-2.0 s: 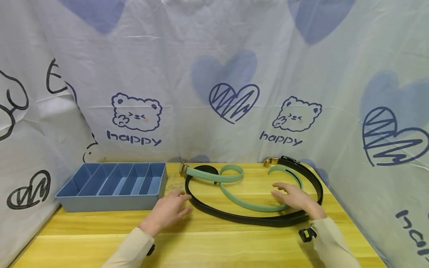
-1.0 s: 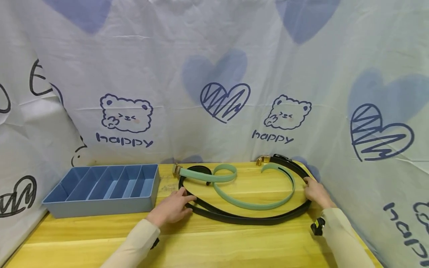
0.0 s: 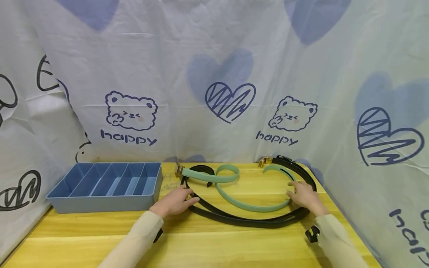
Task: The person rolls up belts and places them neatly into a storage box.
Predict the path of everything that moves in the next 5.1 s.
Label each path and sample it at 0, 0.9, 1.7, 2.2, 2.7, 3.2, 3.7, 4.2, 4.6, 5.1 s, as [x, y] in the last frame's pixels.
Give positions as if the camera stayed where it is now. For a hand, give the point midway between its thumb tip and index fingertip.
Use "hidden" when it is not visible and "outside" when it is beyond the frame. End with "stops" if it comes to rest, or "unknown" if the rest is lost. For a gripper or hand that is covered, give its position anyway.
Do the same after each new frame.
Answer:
black belt with dark buckle: [255, 225] [237, 224] [236, 224] [248, 226] [243, 225] [224, 221] [238, 224] [248, 229] stops
black belt with gold buckle: [268, 220] [234, 218] [224, 210] [242, 210] [287, 221] [273, 220] [236, 214] [252, 216] [253, 214] [285, 208]
mint green belt: [229, 199] [232, 201] [227, 182] [213, 172] [227, 169] [225, 175] [237, 175] [231, 190] [231, 189] [233, 175]
left hand: [196, 194] [187, 183] [188, 188] [183, 190] [186, 193] [185, 194] [185, 191] [183, 194] [185, 190] [185, 187]
right hand: [281, 185] [211, 180] [205, 195] [215, 178] [201, 176] [187, 178] [197, 169] [211, 166] [210, 170] [218, 181]

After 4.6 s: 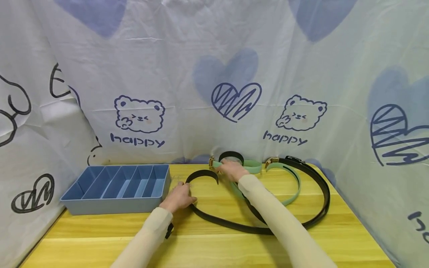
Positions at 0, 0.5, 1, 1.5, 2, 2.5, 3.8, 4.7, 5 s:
black belt with dark buckle: [257, 231] [258, 230] [259, 230] [258, 231] [258, 230] [259, 238] [327, 232] [312, 227] [311, 224]
black belt with gold buckle: [260, 217] [285, 212] stops
mint green belt: [238, 191] [238, 178] stops
right hand: [218, 171] [226, 182] [241, 202] [229, 187] [219, 190] [205, 190] [209, 202] [197, 197] [198, 198]

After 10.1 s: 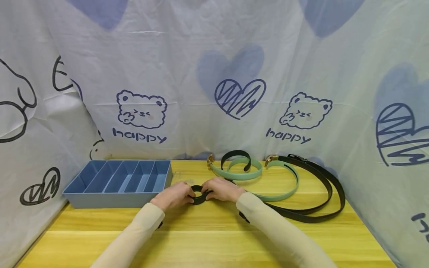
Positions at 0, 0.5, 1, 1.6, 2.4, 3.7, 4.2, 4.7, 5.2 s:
black belt with dark buckle: [305, 219] [304, 219] [298, 216] [295, 215] [291, 214] [281, 212] [282, 211] [284, 212] [281, 213]
left hand: [194, 198] [198, 198] [198, 200] [199, 201] [202, 198] [201, 201] [202, 202] [207, 202] [208, 199]
right hand: [203, 194] [201, 196] [203, 198] [205, 197] [207, 196] stops

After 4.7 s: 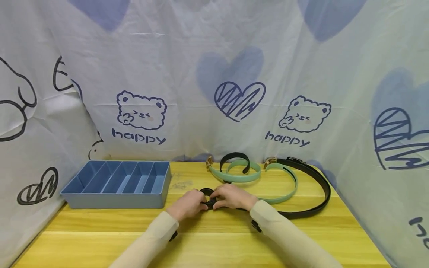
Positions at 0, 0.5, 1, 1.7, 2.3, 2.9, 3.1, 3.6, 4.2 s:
black belt with dark buckle: [283, 214] [279, 215] [238, 211] [233, 210] [209, 207] [207, 201] stops

